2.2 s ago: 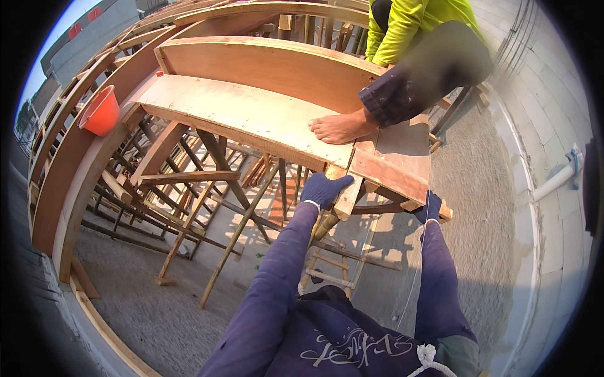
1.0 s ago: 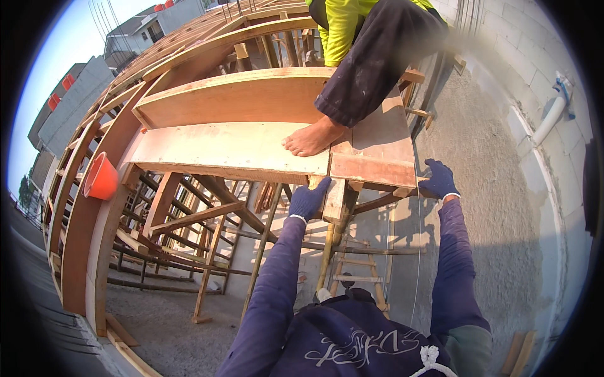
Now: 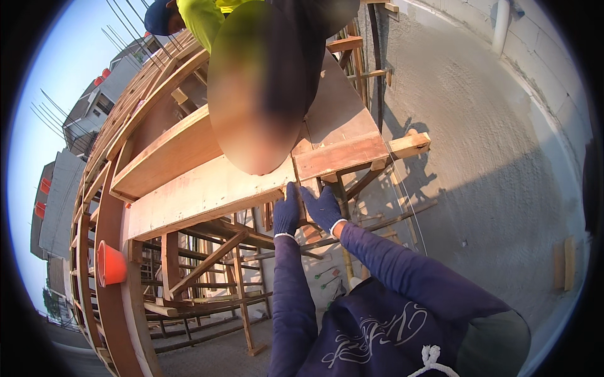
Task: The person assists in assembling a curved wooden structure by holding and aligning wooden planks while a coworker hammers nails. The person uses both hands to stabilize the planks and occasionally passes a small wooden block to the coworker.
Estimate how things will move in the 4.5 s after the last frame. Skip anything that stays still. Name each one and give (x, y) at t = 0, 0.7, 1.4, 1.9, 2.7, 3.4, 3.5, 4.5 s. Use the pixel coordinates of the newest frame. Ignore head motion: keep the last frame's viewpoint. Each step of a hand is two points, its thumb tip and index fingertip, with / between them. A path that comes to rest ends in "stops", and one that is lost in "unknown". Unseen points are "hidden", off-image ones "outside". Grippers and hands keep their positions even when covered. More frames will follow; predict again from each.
left hand: (292, 196)/(290, 183) (279, 186)/(284, 201) (281, 187)/(284, 200) (281, 187)/(283, 199) (289, 187)/(289, 200) (287, 190)/(287, 202) (287, 190)/(288, 202) (294, 185)/(293, 198)
right hand: (301, 191)/(321, 192) (290, 196)/(312, 197) (293, 196)/(313, 193) (292, 197)/(312, 194) (293, 197)/(315, 195) (294, 201)/(316, 197) (294, 201)/(316, 197) (298, 196)/(318, 189)

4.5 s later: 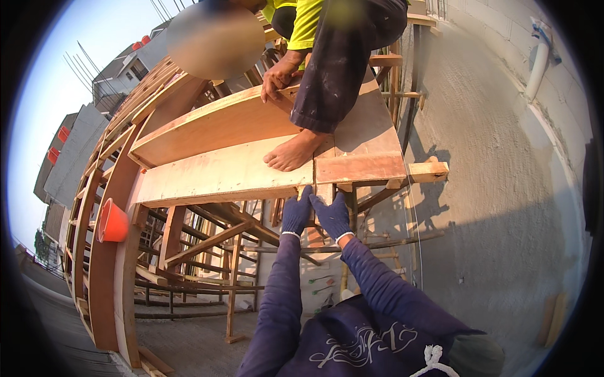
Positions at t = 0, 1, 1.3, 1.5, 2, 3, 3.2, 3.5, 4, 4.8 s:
right hand: (311, 197)/(331, 195) (314, 197)/(330, 193) (315, 196)/(330, 191) (314, 196)/(329, 191) (315, 194)/(323, 190) (315, 195)/(328, 192) (317, 195)/(331, 191) (317, 196)/(334, 192) (311, 196)/(333, 195) (405, 160)/(408, 163)

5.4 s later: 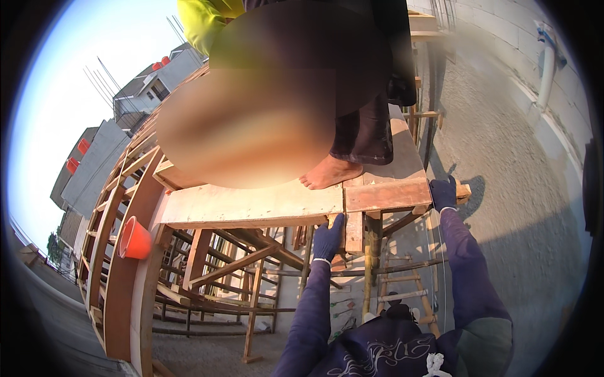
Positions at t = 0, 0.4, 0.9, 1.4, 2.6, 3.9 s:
right hand: (428, 182)/(431, 188) (395, 175)/(397, 171) (352, 219)/(353, 231) (347, 228)/(356, 234) (345, 235)/(355, 238) (343, 229)/(353, 235)

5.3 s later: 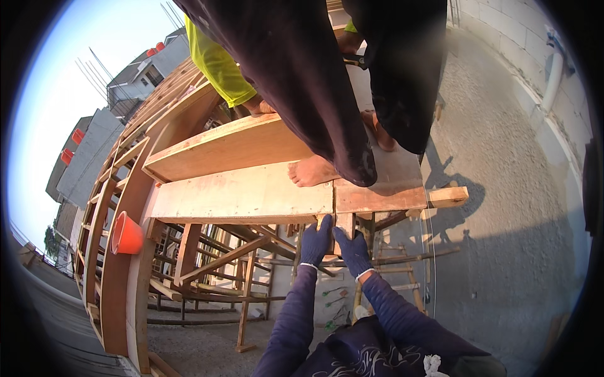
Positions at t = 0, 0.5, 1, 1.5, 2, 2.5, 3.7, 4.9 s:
left hand: (326, 218)/(320, 225) (327, 217)/(322, 226) (328, 217)/(322, 226) (329, 217)/(321, 227) (329, 217)/(322, 226) (329, 217)/(325, 227) (332, 217)/(325, 225) (347, 219)/(339, 221)
right hand: (335, 230)/(340, 231) (334, 231)/(342, 232) (333, 231)/(343, 232) (334, 230)/(338, 232) (335, 230)/(338, 231) (335, 231)/(341, 231) (336, 231)/(339, 232) (353, 227)/(351, 225)

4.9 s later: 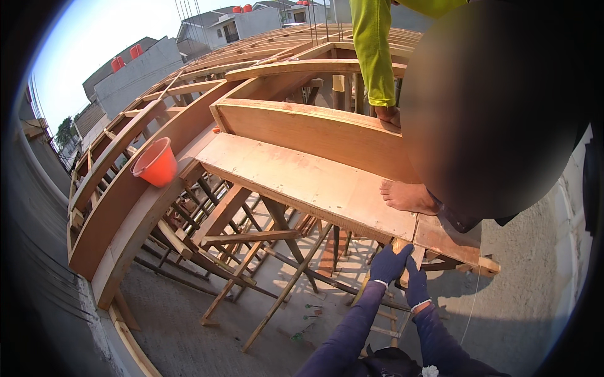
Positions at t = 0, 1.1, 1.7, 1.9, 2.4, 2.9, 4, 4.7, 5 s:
left hand: (412, 251)/(398, 250) (404, 252)/(390, 245) (407, 253)/(408, 243) (404, 249)/(402, 243) (387, 245)/(390, 236) (387, 241)/(384, 234) (401, 243)/(389, 240) (397, 248)/(395, 239) (402, 244)/(392, 240)
right hand: (410, 260)/(405, 257) (404, 257)/(402, 256) (409, 259)/(405, 251) (404, 259)/(403, 251) (396, 252)/(392, 257) (393, 251)/(388, 258) (401, 255)/(399, 249) (402, 256)/(399, 257) (403, 253)/(399, 255)

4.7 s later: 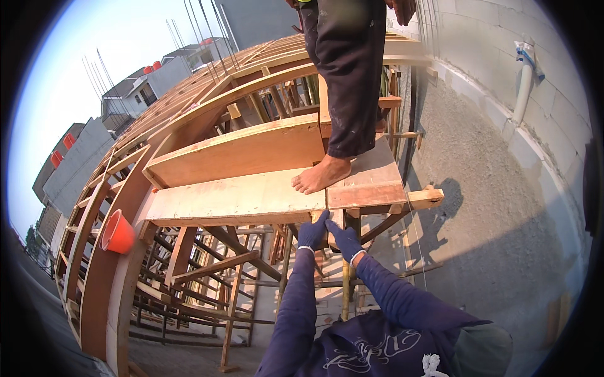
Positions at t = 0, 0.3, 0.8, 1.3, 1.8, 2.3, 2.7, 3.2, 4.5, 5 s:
left hand: (327, 219)/(324, 213) (326, 213)/(320, 215) (325, 211)/(316, 218) (323, 210)/(314, 217) (321, 209)/(309, 218) (320, 209)/(310, 219) (315, 212)/(305, 220) (319, 212)/(309, 221) (333, 214)/(321, 221) (326, 210)/(318, 220)
right hand: (327, 222)/(329, 225) (326, 220)/(328, 223) (324, 220)/(326, 226) (323, 219)/(324, 225) (355, 169)/(365, 179) (400, 186)/(404, 185) (395, 186)/(400, 194) (398, 185)/(403, 192) (412, 202)/(411, 187) (408, 197)/(406, 189)

